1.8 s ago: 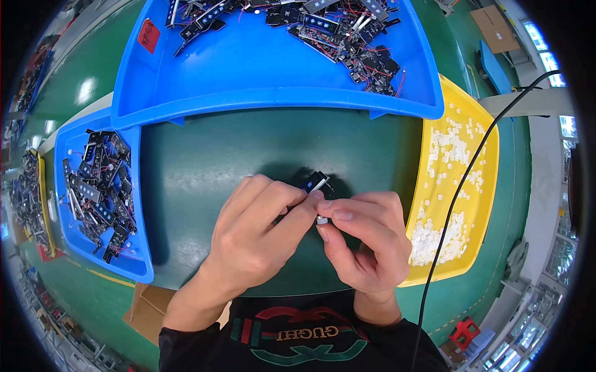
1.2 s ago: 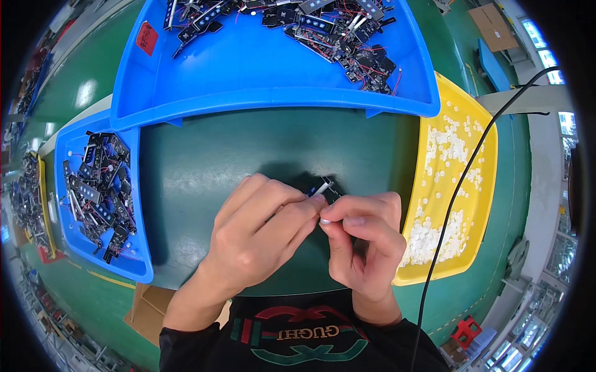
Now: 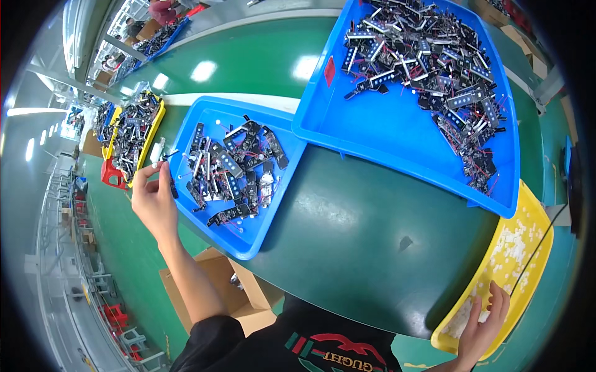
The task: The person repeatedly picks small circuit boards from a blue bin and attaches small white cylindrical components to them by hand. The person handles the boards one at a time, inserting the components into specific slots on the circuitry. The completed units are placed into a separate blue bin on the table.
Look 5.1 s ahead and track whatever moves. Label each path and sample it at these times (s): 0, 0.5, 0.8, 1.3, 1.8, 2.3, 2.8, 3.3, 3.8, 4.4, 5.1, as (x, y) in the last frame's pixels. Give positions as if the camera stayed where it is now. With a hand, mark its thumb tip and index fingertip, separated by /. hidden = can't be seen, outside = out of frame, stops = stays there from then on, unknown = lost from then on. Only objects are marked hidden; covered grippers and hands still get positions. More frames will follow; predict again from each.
black circuit board with wires: hidden hidden hidden (395, 78) (396, 210) (388, 223) (392, 225) (396, 235) (280, 186) hidden hidden
small white cylindrical cap: hidden hidden hidden hidden (429, 268) (429, 250) (415, 256) (413, 264) hidden hidden hidden
black circuit board with wires: hidden hidden hidden hidden (360, 111) (360, 111) (360, 111) (360, 111) (360, 111) (360, 111) (384, 100)
left hand: (167, 165)/(163, 167) (229, 143)/(233, 123) (431, 110)/(439, 98) (375, 80)/(374, 81) (397, 243)/(412, 192) (397, 236)/(399, 225) (397, 240)/(398, 241) (400, 255)/(401, 254) (295, 200)/(298, 187) (281, 139)/(265, 115) (371, 114)/(369, 105)
right hand: (480, 300)/(492, 285) (476, 293)/(482, 287) (474, 294)/(480, 290) (480, 293)/(488, 292) (427, 273)/(440, 262) (425, 257)/(433, 242) (416, 257)/(430, 244) (413, 264)/(421, 256) (438, 310)/(457, 290) (474, 290)/(479, 285) (479, 295)/(487, 287)

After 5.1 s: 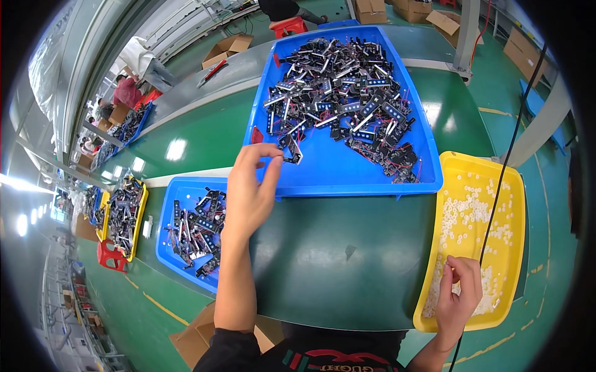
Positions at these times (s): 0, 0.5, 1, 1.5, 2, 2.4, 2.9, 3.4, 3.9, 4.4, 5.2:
black circuit board with wires: (289, 149) (305, 240) (305, 239) (315, 247) (316, 250) (311, 234) (317, 238) (319, 242) (294, 239) (170, 233) hidden
small white cylindrical cap: hidden (346, 259) (350, 262) (350, 255) (351, 262) (340, 244) (343, 252) (345, 260) (322, 251) hidden hidden
left hand: (280, 164)/(279, 157) (290, 210)/(311, 210) (323, 240)/(322, 205) (342, 259)/(336, 219) (344, 262)/(334, 220) (334, 248)/(319, 211) (338, 253)/(326, 222) (339, 260)/(330, 227) (312, 251)/(298, 225) (175, 232)/(165, 222) (292, 141)/(287, 121)
right hand: (448, 270)/(451, 260) (348, 265)/(352, 257) (352, 265)/(356, 255) (355, 263)/(356, 254) (351, 269)/(360, 258) (355, 273)/(365, 266) (348, 268)/(349, 250) (350, 270)/(352, 255) (361, 282)/(368, 260) (449, 272)/(451, 255) (441, 272)/(448, 271)

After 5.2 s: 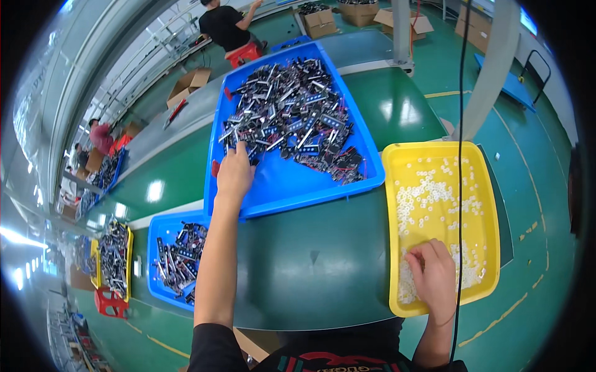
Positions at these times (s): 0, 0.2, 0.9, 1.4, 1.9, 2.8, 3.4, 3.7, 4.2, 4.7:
black circuit board with wires: (251, 156) (251, 156) (282, 237) (270, 245) (276, 248) (286, 256) (151, 252) hidden hidden hidden
left hand: (252, 167)/(244, 150) (248, 169)/(244, 155) (278, 245)/(283, 208) (289, 248)/(285, 217) (297, 256)/(291, 224) (303, 253)/(292, 231) (160, 249)/(147, 235) (161, 239)/(150, 232) (268, 170)/(266, 160) (300, 142)/(296, 123)
right hand: (412, 258)/(418, 255) (414, 254)/(421, 250) (312, 259)/(313, 248) (313, 264)/(310, 253) (310, 264)/(310, 251) (317, 260)/(319, 248) (417, 254)/(416, 241) (418, 250)/(414, 239) (415, 251)/(412, 241) (409, 253)/(410, 243)

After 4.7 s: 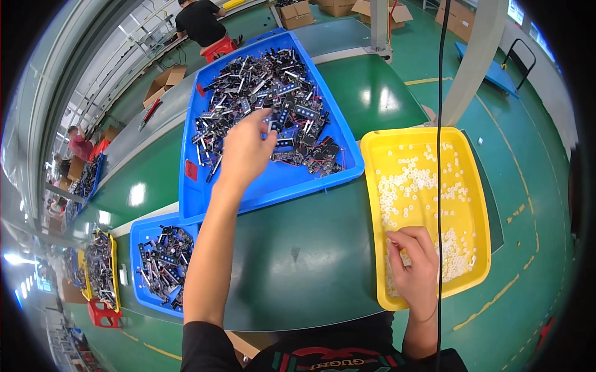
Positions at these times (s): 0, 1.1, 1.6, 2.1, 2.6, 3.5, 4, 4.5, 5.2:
black circuit board with wires: (277, 121) (250, 239) (243, 239) (249, 248) (248, 252) (253, 257) (262, 255) (167, 250) hidden
left hand: (272, 135)/(267, 115) (248, 242)/(239, 240) (244, 242)/(233, 244) (251, 251)/(236, 249) (251, 255)/(235, 252) (256, 264)/(237, 256) (270, 267)/(247, 257) (174, 255)/(160, 256) (168, 205)/(160, 194)
right hand: (394, 244)/(394, 235) (284, 265)/(279, 253) (284, 265)/(281, 251) (281, 262)/(278, 252) (280, 266)/(284, 258) (285, 260)/(287, 249) (295, 268)/(297, 263) (299, 286)/(290, 263) (404, 242)/(401, 223)

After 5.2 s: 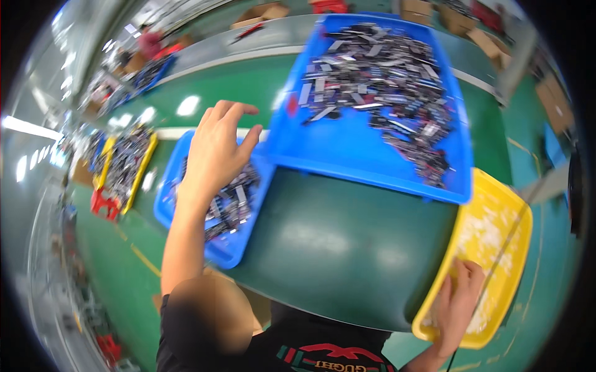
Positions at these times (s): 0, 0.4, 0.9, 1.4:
black circuit board with wires: hidden hidden (345, 128) (343, 159)
left hand: (255, 129)/(250, 113) (372, 106)/(381, 82) (337, 138)/(338, 120) (333, 139)/(329, 143)
right hand: (452, 281)/(460, 263) (444, 281)/(449, 278) (446, 282)/(450, 282) (462, 280)/(468, 272)

